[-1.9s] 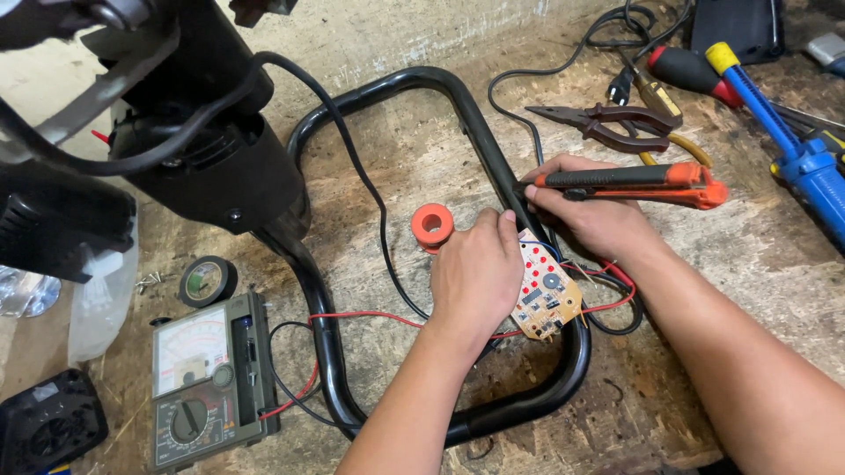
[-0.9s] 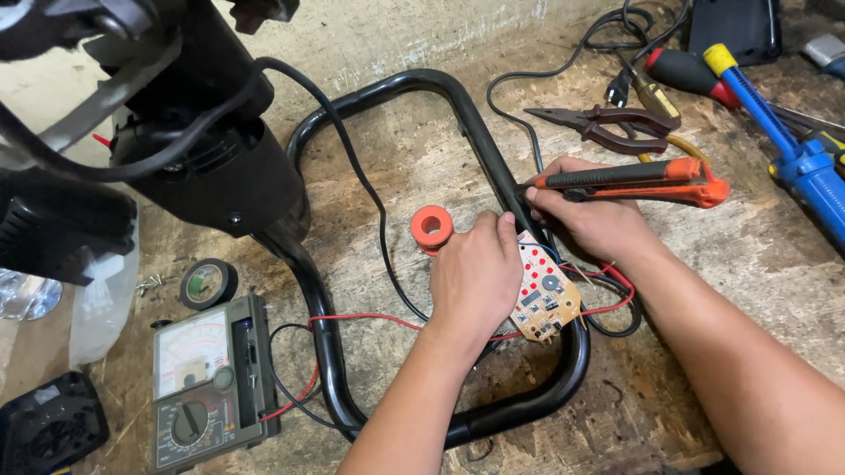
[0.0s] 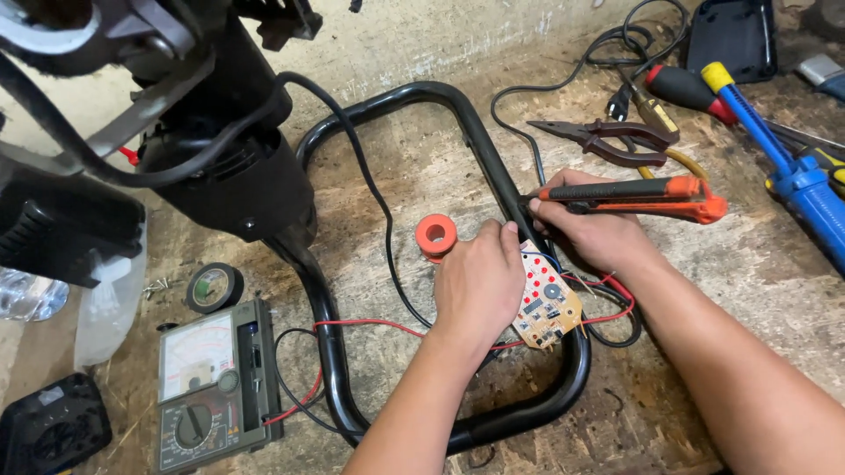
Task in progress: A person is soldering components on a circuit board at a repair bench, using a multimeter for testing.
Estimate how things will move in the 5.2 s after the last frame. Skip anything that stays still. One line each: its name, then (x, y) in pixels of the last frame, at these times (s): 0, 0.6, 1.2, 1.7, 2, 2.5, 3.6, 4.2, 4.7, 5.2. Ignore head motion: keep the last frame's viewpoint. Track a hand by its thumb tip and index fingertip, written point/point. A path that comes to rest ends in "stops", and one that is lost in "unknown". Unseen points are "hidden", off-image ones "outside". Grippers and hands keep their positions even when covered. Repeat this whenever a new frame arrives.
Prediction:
small tan circuit board with red LEDs: (543, 297) (542, 299) (541, 298) (542, 298) (542, 298) (542, 298) (548, 248) (524, 228) (523, 236) (525, 237)
orange and black utility knife: (630, 198) (639, 191) (632, 186) (632, 187) (640, 182) (631, 204) (663, 174) (659, 172) (649, 174) (647, 172)
left hand: (508, 226)/(503, 251) (512, 227)/(504, 249) (507, 226)/(504, 249) (508, 226)/(504, 252) (509, 228)/(503, 252) (509, 227)/(504, 252) (548, 246)/(529, 205) (508, 225)/(491, 195) (516, 226)/(500, 199) (518, 228)/(509, 200)
right hand: (536, 205)/(537, 206) (537, 191)/(533, 182) (535, 197)/(531, 183) (536, 197)/(532, 188) (537, 189)/(533, 179) (526, 195)/(521, 185) (572, 156)/(572, 142) (564, 175)/(555, 160) (558, 192)/(542, 181) (559, 195)/(545, 186)

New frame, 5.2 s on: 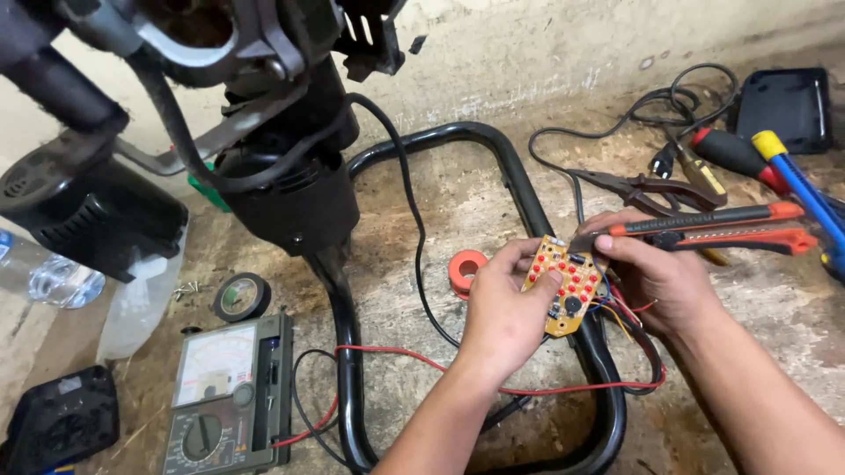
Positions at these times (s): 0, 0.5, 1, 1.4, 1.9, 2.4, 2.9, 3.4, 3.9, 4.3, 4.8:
orange and black utility knife: (697, 231) (705, 229) (698, 233) (696, 231) (735, 230) (712, 231) (696, 241) (704, 243) (706, 234) (695, 235) (692, 231)
left hand: (558, 272)/(550, 243) (558, 272)/(542, 241) (558, 270)/(546, 240) (557, 271)/(551, 246) (557, 273)/(542, 242) (555, 258)/(542, 245) (544, 252)/(538, 249) (555, 260)/(543, 248) (565, 272)/(538, 253) (538, 249)/(542, 245) (555, 276)/(544, 244)
right hand: (602, 244)/(587, 233) (615, 228)/(606, 220) (605, 235)/(592, 223) (605, 239)/(589, 228) (633, 210)/(631, 195) (606, 215)/(612, 197) (597, 221)/(606, 202) (600, 216)/(599, 201) (614, 224)/(597, 210) (617, 227)/(594, 216) (593, 246)/(576, 232)

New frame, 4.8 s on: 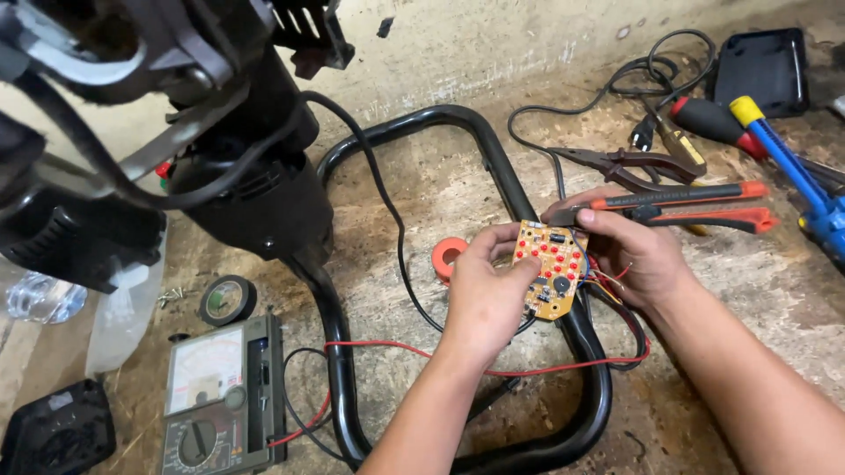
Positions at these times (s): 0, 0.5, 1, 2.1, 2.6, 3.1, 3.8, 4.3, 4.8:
small tan circuit board with red LEDs: (548, 268) (549, 268) (547, 268) (549, 270) (549, 273) (554, 269) (542, 288) (520, 316) (529, 289)
orange and black utility knife: (667, 207) (673, 214) (678, 211) (668, 211) (687, 204) (677, 211) (665, 205) (653, 195) (657, 199)
left hand: (534, 261)/(523, 228) (532, 261)/(519, 229) (532, 264)/(521, 232) (517, 261)/(527, 236) (513, 259)/(523, 235) (528, 246)/(532, 231) (547, 254)/(524, 235) (520, 278)/(507, 263) (528, 287)/(504, 257)
right hand: (570, 228)/(554, 215) (566, 220)/(558, 209) (577, 210)/(565, 200) (565, 225)/(548, 207) (591, 207)/(579, 190) (576, 210)/(575, 199) (569, 213)/(561, 202) (557, 212)/(549, 198) (554, 201)/(550, 190)

